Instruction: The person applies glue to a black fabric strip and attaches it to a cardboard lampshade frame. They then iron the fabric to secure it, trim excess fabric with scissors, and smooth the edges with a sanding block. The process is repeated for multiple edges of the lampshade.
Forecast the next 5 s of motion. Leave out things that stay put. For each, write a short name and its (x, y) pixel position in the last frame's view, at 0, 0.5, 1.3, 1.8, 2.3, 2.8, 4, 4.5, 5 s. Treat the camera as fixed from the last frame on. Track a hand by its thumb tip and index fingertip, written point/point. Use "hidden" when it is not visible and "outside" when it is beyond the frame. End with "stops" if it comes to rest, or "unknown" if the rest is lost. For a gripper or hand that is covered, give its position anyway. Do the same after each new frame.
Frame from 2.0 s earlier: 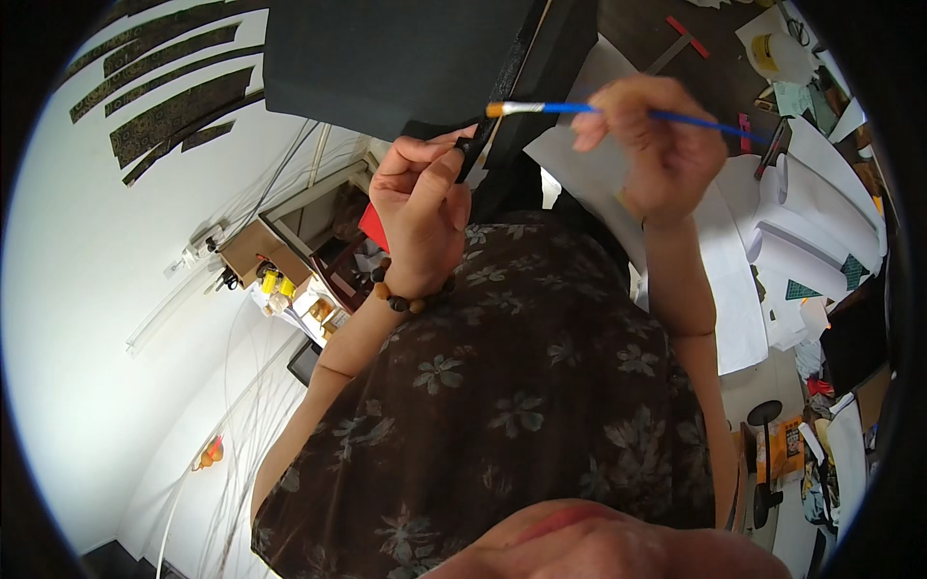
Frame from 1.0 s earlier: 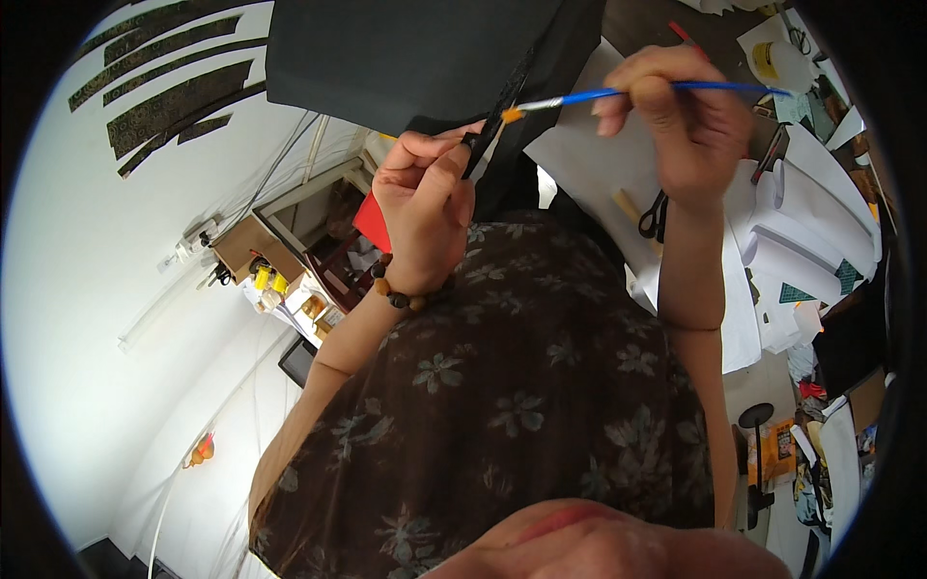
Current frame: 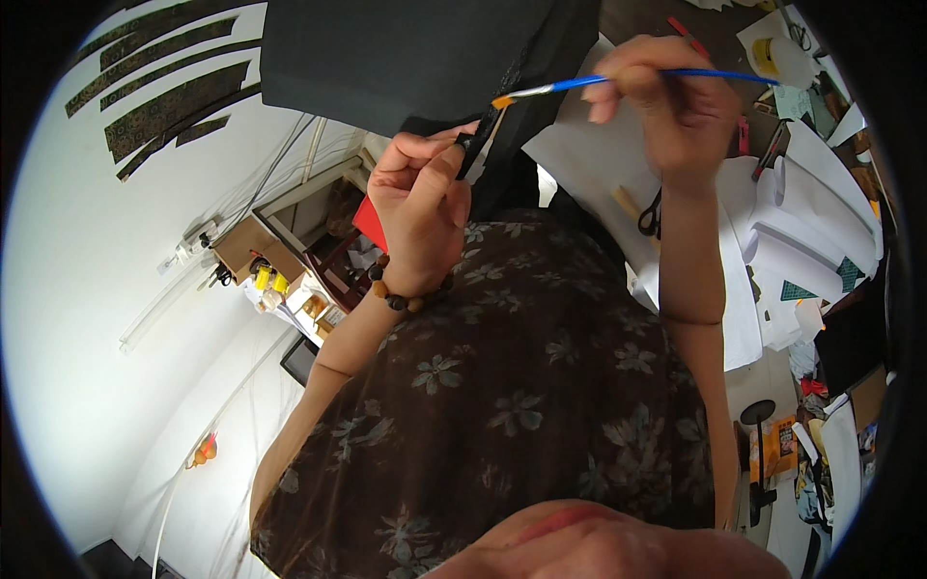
blue-handled paintbrush: (634, 75) (639, 59) (664, 48) (647, 90) (620, 125) (612, 133) (622, 103) (624, 85) (666, 55)
black fabric-covered lampshade: (417, 58) (417, 56) (420, 53) (420, 52) (417, 58) (413, 62) (407, 45) (398, 34) (392, 34)
left hand: (443, 149)/(440, 151) (444, 150)/(441, 152) (443, 149)/(442, 150) (443, 147)/(443, 148) (443, 149)/(442, 150) (442, 149)/(444, 149) (437, 123)/(454, 103) (478, 122)/(493, 107) (486, 108)/(509, 75)
right hand: (632, 76)/(607, 67) (651, 42)/(628, 34) (683, 49)/(658, 30) (649, 81)/(635, 74) (623, 107)/(615, 105) (610, 123)/(595, 122) (509, 119)/(591, 97) (522, 79)/(595, 74) (584, 14)/(632, 35)

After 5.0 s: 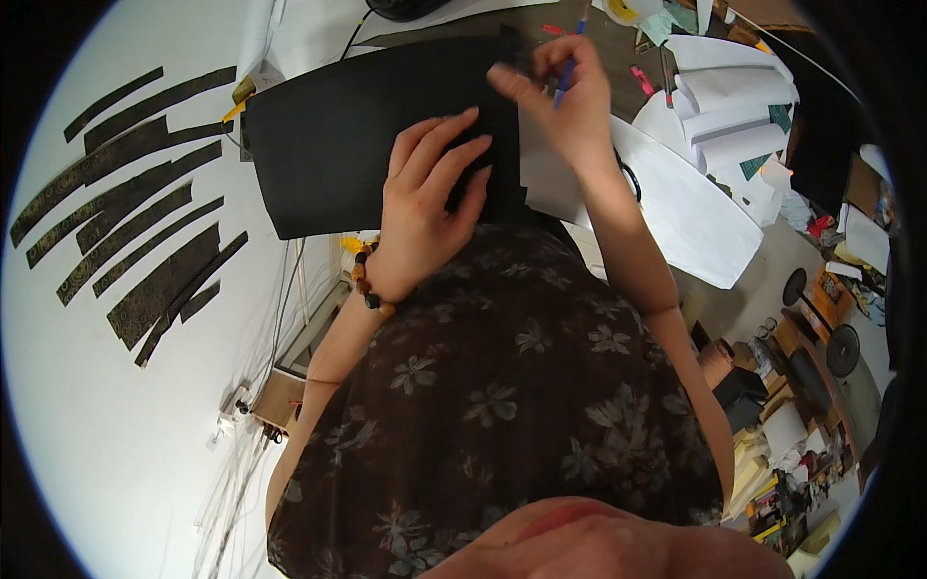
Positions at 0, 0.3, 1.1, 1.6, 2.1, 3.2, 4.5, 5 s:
blue-handled paintbrush: (571, 65) (622, 55) hidden hidden hidden hidden hidden hidden
black fabric-covered lampshade: (385, 139) (384, 137) (379, 137) (392, 137) (393, 132) hidden (394, 121) (390, 127)
brown and copper cordless iron: (413, 6) (413, 6) outside outside (421, 160) (380, 346) (442, 345) (410, 337)
left hand: (479, 169)/(488, 136) (544, 201)/(557, 123) (467, 150)/(442, 73) (344, 107)/(311, 71) (331, 98)/(299, 69) unknown
right hand: (505, 66)/(542, 64) (605, 30)/(608, 37) outside unknown

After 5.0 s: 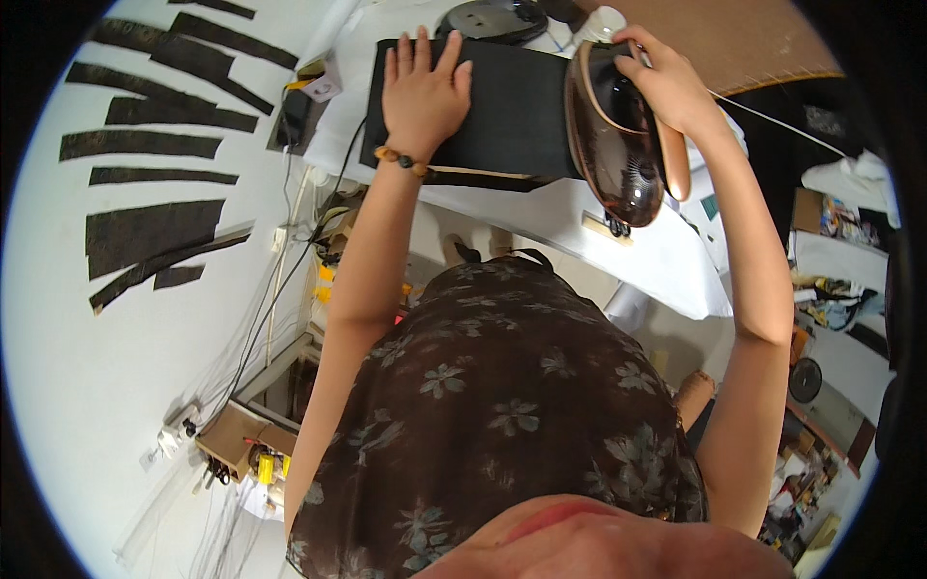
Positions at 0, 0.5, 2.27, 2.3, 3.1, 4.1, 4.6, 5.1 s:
brown and copper cordless iron: (620, 130) (625, 129) (630, 126) (631, 126) (623, 127) (631, 129) (603, 62) (577, 60)
left hand: (467, 64)/(460, 32) (471, 64)/(460, 31) (280, 116)/(275, 110) (284, 113)/(279, 105) (325, 67)/(326, 51) (486, 147)/(514, 107) (463, 96)/(465, 42) (462, 96)/(466, 47)
right hand: (622, 58)/(619, 38) (628, 60)/(623, 41) (658, 96)/(648, 67) (659, 97)/(649, 68) (650, 83)/(642, 60) (656, 82)/(681, 85) (592, 37)/(629, 36) (563, 43)/(602, 33)

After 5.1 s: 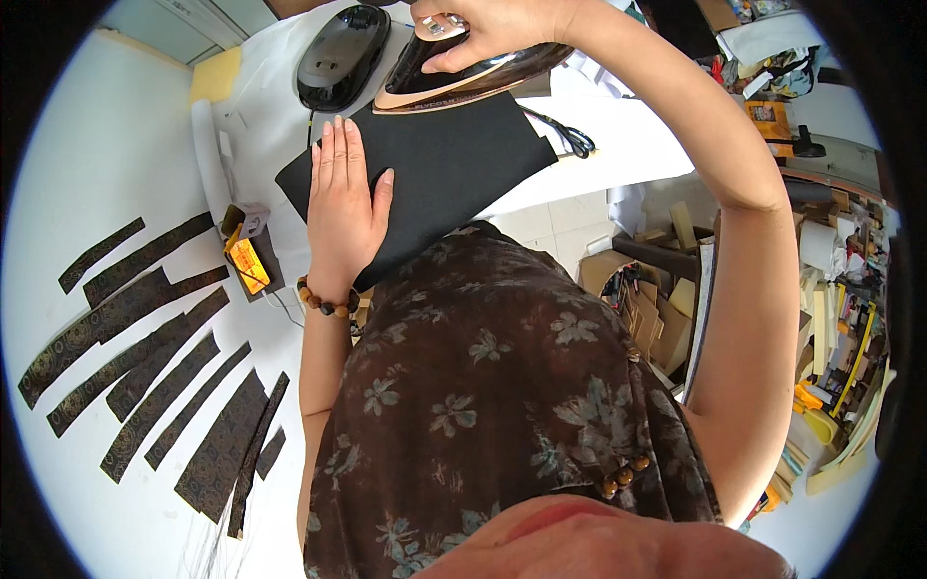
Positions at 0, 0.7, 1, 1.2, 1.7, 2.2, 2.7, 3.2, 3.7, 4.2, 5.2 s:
brown and copper cordless iron: (466, 69) (477, 73) (494, 77) (499, 88) (512, 115) (515, 120) (522, 127) (501, 66) (518, 61) (547, 111) (542, 108)
right hand: (442, 64)/(469, 22) (452, 62)/(476, 21) (471, 70)/(490, 33) (481, 81)/(497, 45) (504, 116)/(526, 73) (512, 127)/(531, 84) (530, 135)/(533, 101) (481, 57)/(502, 23) (476, 39)/(487, 2) (528, 41)/(520, 19) (529, 48)/(509, 25)

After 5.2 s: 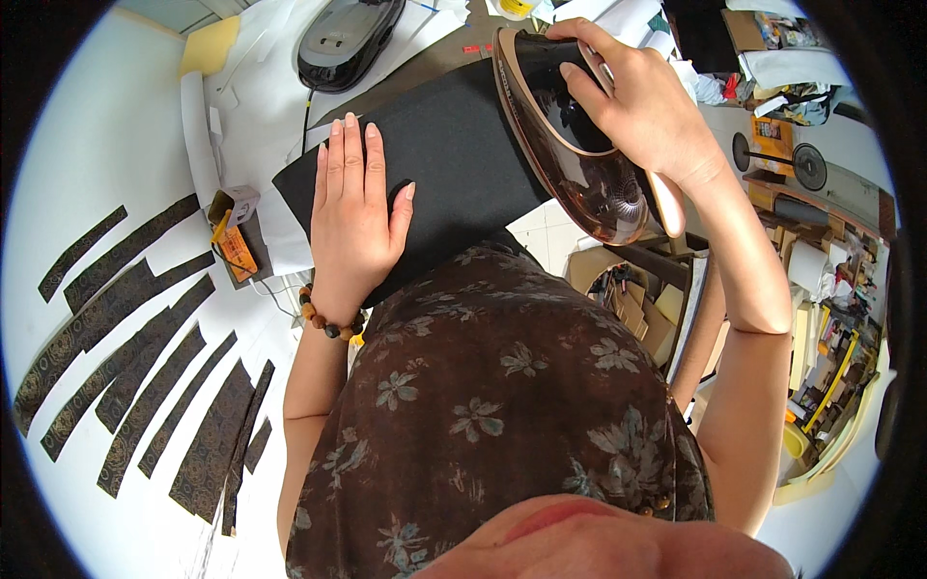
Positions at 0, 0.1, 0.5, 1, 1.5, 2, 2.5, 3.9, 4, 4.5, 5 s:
brown and copper cordless iron: (579, 133) (579, 134) (579, 134) (576, 137) (578, 136) (582, 135) (587, 101) (543, 128) (548, 134) (655, 103) outside
right hand: (577, 66)/(557, 34) (574, 66)/(554, 34) (572, 70)/(556, 36) (575, 71)/(568, 39) (570, 66)/(552, 32) (571, 61)/(558, 30) (575, 56)/(599, 39) (570, 144)/(571, 98) (577, 150)/(571, 103) (673, 98)/(672, 62) outside

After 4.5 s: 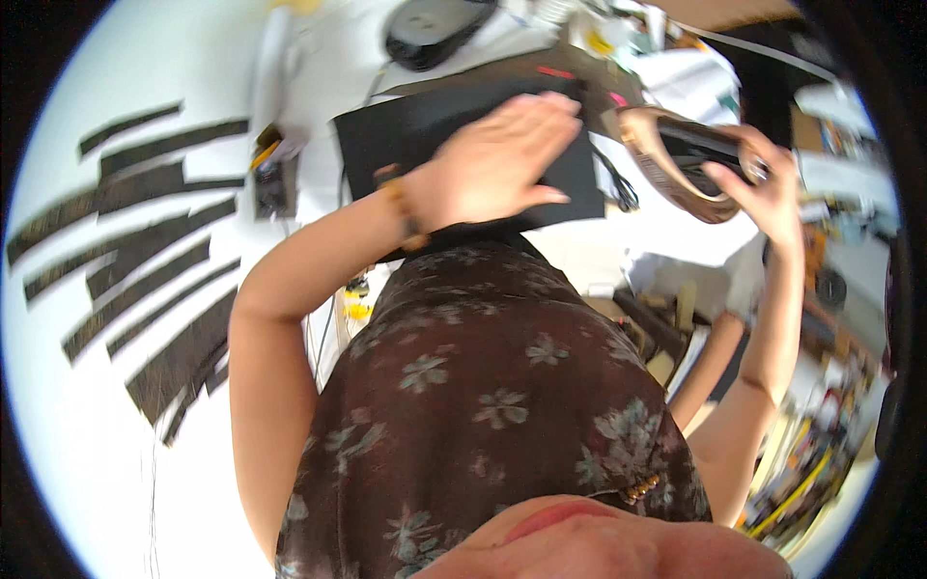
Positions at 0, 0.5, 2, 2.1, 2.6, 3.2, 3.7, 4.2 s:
black fabric-covered lampshade: (463, 159) (456, 164) (492, 144) (492, 144) (508, 152) (499, 154) (473, 157) (470, 158)
brown and copper cordless iron: (692, 162) outside (444, 29) stops
left hand: (558, 194)/(568, 119) (595, 154)/(582, 94) (563, 180)/(571, 162) (478, 148)/(473, 127) (544, 173)/(561, 138) (548, 169)/(548, 118) (559, 177)/(564, 129) (563, 188)/(572, 145)
right hand: (710, 162)/(718, 129) outside (597, 90)/(589, 87) (595, 121)/(586, 118) (576, 168)/(569, 165) (569, 151)/(566, 149) (573, 46)/(561, 44) (578, 128)/(589, 109)

